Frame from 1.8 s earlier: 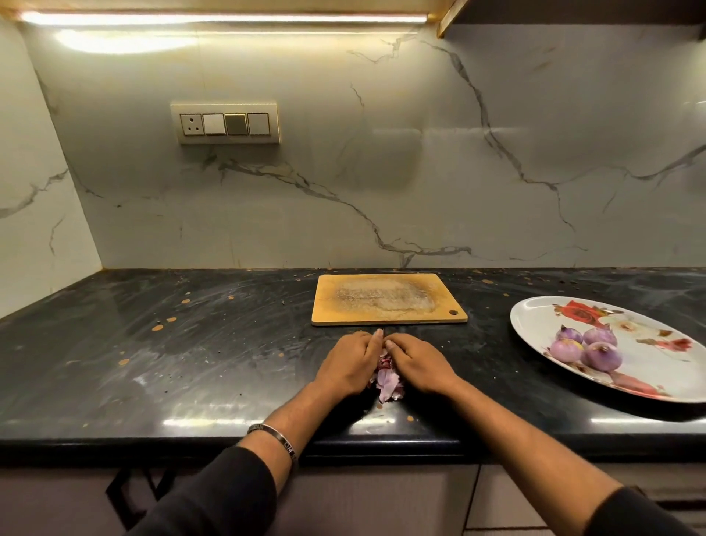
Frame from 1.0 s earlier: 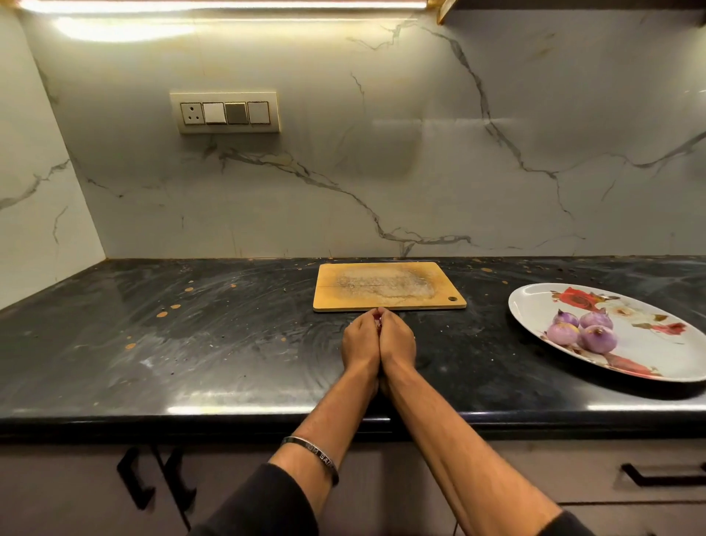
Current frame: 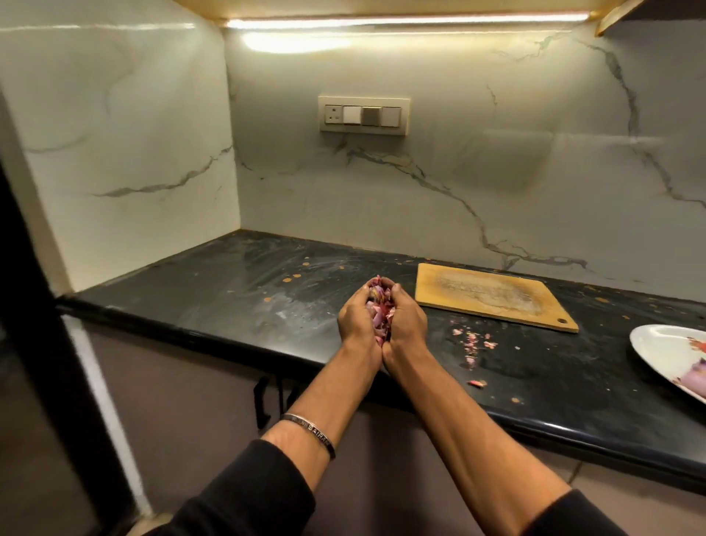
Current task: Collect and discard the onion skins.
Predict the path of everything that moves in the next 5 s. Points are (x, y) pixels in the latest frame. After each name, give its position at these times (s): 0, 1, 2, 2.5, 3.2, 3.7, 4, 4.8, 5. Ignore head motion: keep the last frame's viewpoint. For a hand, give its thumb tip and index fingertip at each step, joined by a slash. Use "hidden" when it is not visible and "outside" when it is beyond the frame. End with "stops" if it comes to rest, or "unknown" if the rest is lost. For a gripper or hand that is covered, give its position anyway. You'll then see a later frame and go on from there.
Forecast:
pile of purple onion skins: (381, 309) (147, 478) outside hidden hidden hidden hidden hidden hidden
left hand: (369, 291)/(381, 287) (130, 467)/(150, 459) outside outside (112, 395)/(133, 391) (261, 314)/(272, 321) (401, 305)/(406, 309) (514, 349)/(463, 310) (507, 326)/(475, 303)
right hand: (383, 290)/(371, 284) (142, 458)/(134, 457) (155, 529)/outside (160, 528)/outside (154, 379)/(143, 388) (296, 313)/(286, 317) (418, 309)/(409, 313) (530, 338)/(524, 335) (532, 346)/(539, 334)

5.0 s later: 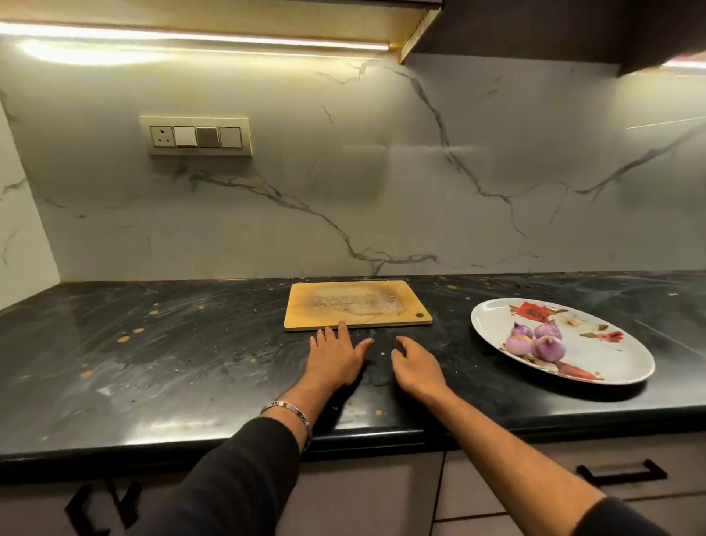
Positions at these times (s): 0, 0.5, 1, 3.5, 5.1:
left hand: (369, 334)/(341, 317) (308, 325)/(307, 330) (296, 321)/(304, 340) (272, 348)/(282, 326) (274, 349)/(292, 328)
right hand: (393, 348)/(399, 335) (323, 339)/(348, 329) (334, 370)/(340, 344) (346, 330)/(353, 320) (304, 351)/(301, 337)

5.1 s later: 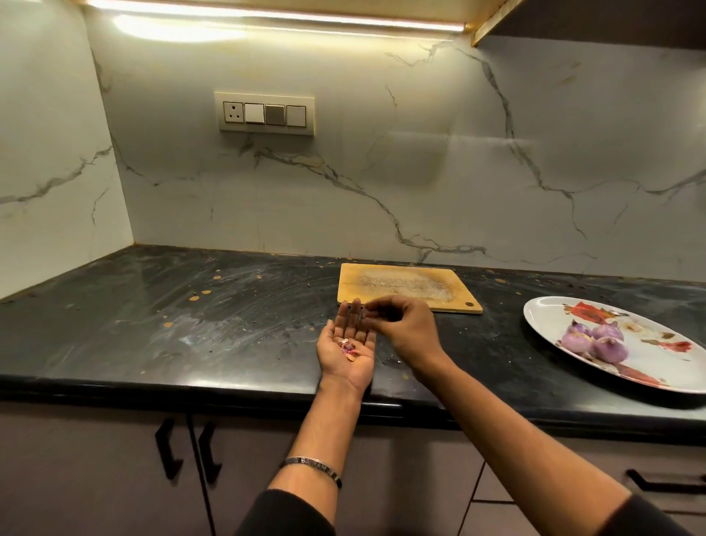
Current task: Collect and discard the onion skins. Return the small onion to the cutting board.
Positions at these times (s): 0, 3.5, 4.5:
left hand: (336, 319)/(354, 302) outside (158, 321)/(159, 321)
right hand: (368, 323)/(366, 310) outside (185, 353)/(199, 338)

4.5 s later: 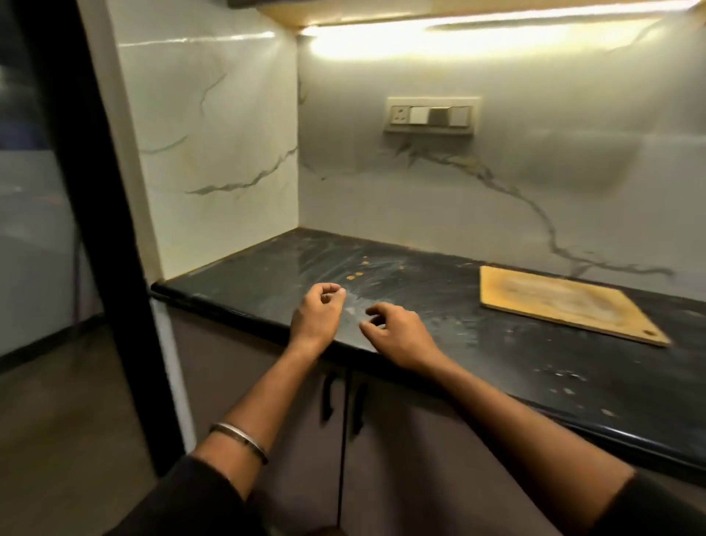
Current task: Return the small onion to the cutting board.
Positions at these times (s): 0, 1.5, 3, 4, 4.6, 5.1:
wooden cutting board: (564, 303) (573, 296) (593, 348) stops
left hand: (347, 289)/(346, 289) (512, 282)/(492, 278) (519, 333)/(490, 320) (658, 331)/(646, 340) outside outside
right hand: (368, 319)/(374, 309) (625, 313)/(634, 308) (680, 378)/(676, 381) outside outside outside

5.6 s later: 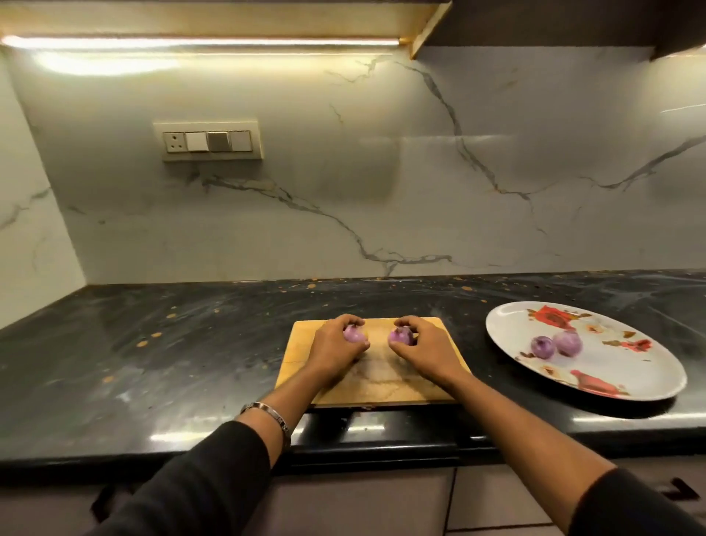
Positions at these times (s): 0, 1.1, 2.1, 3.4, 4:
round purple peeled onion: (400, 337) (378, 339) stops
small purple peeled onion: (542, 347) (542, 347) (541, 343) (348, 358) (351, 355)
pink peeled onion: (568, 343) (568, 343) (565, 342) (378, 355) (376, 354)
left hand: (366, 344)/(360, 322) (370, 346)/(355, 314) (545, 353)/(538, 331) (359, 367)/(344, 348) (364, 369)/(347, 330)
right hand: (388, 339)/(392, 322) (369, 346)/(386, 308) (561, 351)/(559, 324) (371, 370)/(371, 336) (367, 366)/(375, 328)

